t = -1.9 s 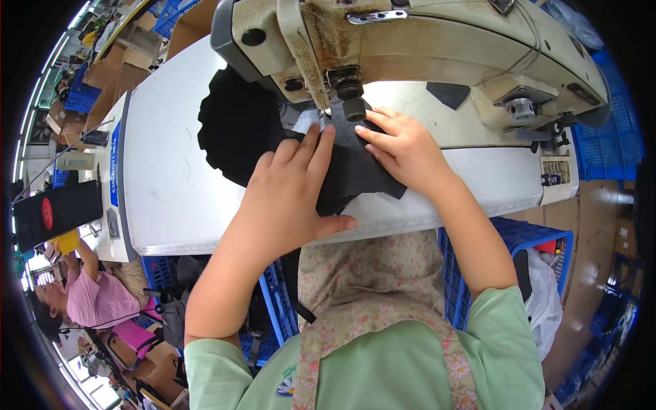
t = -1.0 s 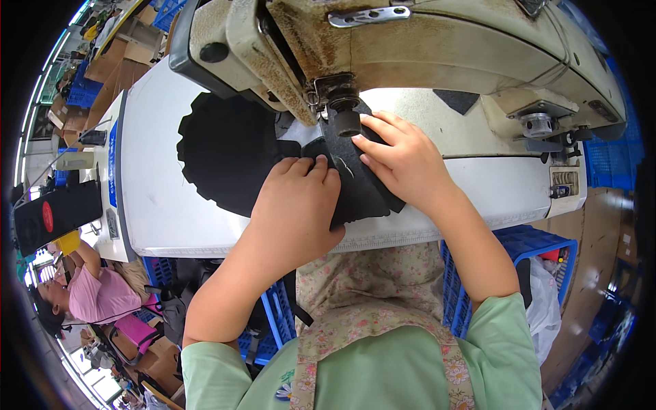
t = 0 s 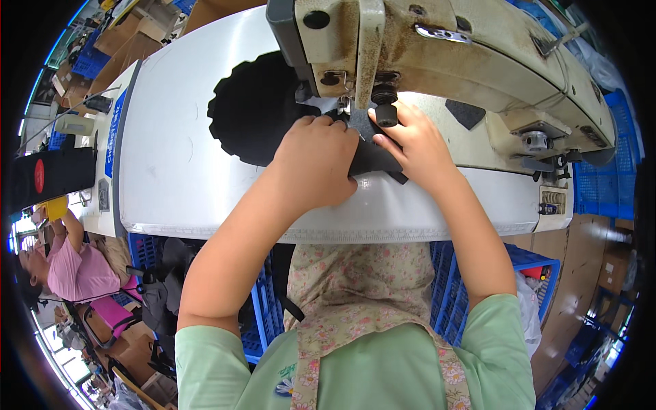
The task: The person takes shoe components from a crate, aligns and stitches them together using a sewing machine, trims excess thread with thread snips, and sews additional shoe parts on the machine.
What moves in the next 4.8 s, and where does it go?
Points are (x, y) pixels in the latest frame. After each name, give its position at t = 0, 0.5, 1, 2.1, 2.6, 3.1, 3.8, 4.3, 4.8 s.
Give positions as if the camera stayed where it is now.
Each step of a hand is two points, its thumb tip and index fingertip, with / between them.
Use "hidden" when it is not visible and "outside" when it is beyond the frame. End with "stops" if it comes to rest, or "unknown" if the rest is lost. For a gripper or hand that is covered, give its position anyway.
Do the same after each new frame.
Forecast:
black shoe upper with notched edge: (287, 113) (290, 109) (288, 103) (291, 104) (291, 102) (293, 98) (291, 90) (286, 94) (282, 99)
left hand: (339, 181)/(343, 148) (336, 178)/(341, 154) (330, 163)/(337, 144) (315, 169)/(337, 138) (307, 160)/(331, 138) (304, 156)/(330, 137) (293, 142)/(323, 125) (308, 144)/(328, 120) (316, 153)/(333, 124)
right hand: (379, 140)/(375, 118) (390, 152)/(376, 134) (387, 144)/(373, 129) (398, 137)/(378, 124) (381, 162)/(364, 142) (380, 163)/(364, 142) (369, 157)/(354, 133) (376, 144)/(358, 125) (381, 142)/(358, 127)

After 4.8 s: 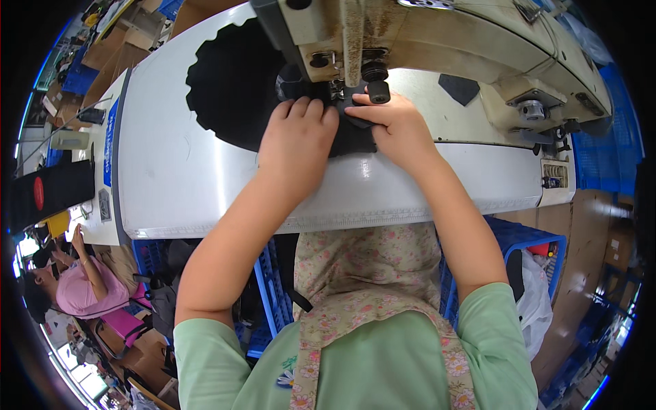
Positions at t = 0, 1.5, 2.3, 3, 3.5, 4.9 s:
black shoe upper with notched edge: (273, 90) (275, 90) (280, 99) (279, 102) (282, 106) (281, 98)
left hand: (311, 140)/(326, 110) (310, 139)/(328, 113) (317, 161)/(335, 115) (311, 157)/(333, 122) (322, 147)/(337, 121) (326, 139)/(337, 105)
right hand: (376, 124)/(351, 111) (373, 115)/(352, 108) (374, 102)/(356, 101) (374, 101)/(355, 98) (375, 105)/(356, 101) (377, 97)/(361, 90)

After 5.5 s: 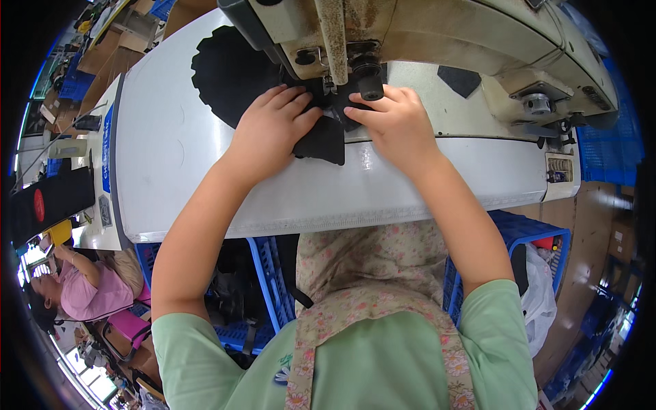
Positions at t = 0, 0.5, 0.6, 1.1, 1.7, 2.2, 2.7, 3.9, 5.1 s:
black shoe upper with notched edge: (279, 82) (277, 77) (273, 79) (274, 77) (260, 72) (271, 88) (282, 97) (291, 70) (293, 63)
left hand: (291, 133)/(317, 109) (286, 131)/(317, 103) (288, 130)/(315, 106) (290, 128)/(317, 104) (285, 134)/(315, 96) (337, 139)/(328, 127) (333, 146)/(327, 134) (293, 139)/(287, 129) (289, 140)/(278, 132)
right hand: (366, 120)/(350, 114) (365, 115)/(350, 109) (365, 115)/(350, 109) (368, 114)/(350, 107) (366, 109)/(346, 100) (367, 108)/(342, 100) (358, 145)/(339, 126) (309, 130)/(303, 112) (305, 129)/(295, 109)

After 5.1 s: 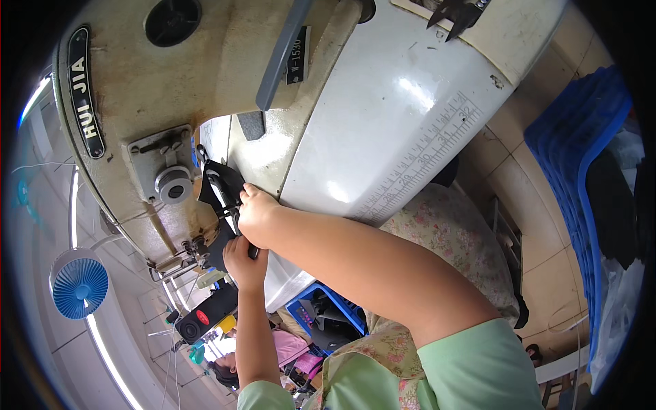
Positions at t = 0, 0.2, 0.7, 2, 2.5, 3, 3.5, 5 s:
black shoe upper with notched edge: (222, 213) (223, 214) (225, 213) (237, 223) (240, 222) (237, 220) (234, 215) (253, 210)
left hand: (265, 241)/(253, 244) (265, 241)/(253, 243) (266, 240)/(255, 240) (270, 240)/(256, 220) (270, 238)/(264, 220) (271, 236)/(264, 217) (266, 230)/(260, 213) (252, 214)/(250, 200)
right hand: (257, 236)/(253, 223) (258, 236)/(255, 222) (263, 234)/(260, 220) (284, 221)/(273, 221) (290, 233)/(263, 212) (287, 232)/(265, 210) (282, 228)/(265, 205) (275, 218)/(270, 189)

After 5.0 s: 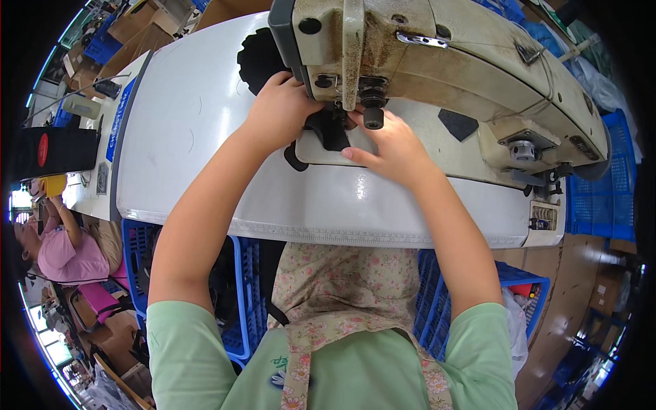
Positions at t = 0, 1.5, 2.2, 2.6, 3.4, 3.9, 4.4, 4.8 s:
black shoe upper with notched edge: (313, 115) (285, 86) (368, 117) (348, 115) (359, 117) stops
sewing machine handwheel: (597, 166) (597, 166) (597, 166) (597, 166) (593, 157) stops
left hand: (297, 113)/(320, 106) (310, 130)/(309, 129) (306, 142)/(312, 129) (310, 136)/(320, 122) (312, 133)/(318, 124) (311, 134)/(319, 124) (313, 135)/(319, 124) (309, 139)/(317, 125)
right hand: (346, 154)/(361, 129) (375, 109)/(373, 102) (374, 160)/(358, 130) (375, 149)/(367, 124) (598, 167)/(588, 155) (609, 137)/(605, 137) (606, 159)/(605, 153) (588, 170)/(591, 168)

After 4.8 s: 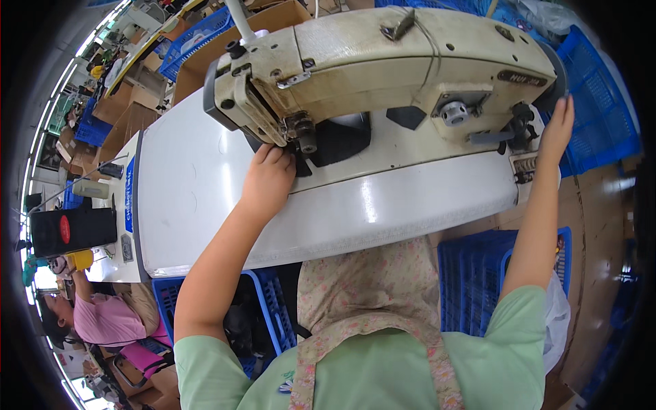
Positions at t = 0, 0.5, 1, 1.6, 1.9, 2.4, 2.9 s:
black shoe upper with notched edge: (322, 141) (325, 139) (310, 140) (312, 145) (312, 145) (307, 142) (267, 141)
sewing machine handwheel: (555, 84) (557, 86) (561, 96) stops
left hand: (288, 172)/(292, 159) (290, 169)/(293, 158) (290, 168)/(295, 155) (292, 177)/(296, 160) (293, 177)/(296, 162) (301, 175)/(299, 177) (298, 170)/(296, 170)
right hand: (558, 102)/(561, 99) (565, 83)/(568, 86) (337, 163)/(322, 149) (338, 161)/(335, 153) (346, 164)/(331, 150) (342, 150)/(327, 143) (342, 139)/(324, 134)

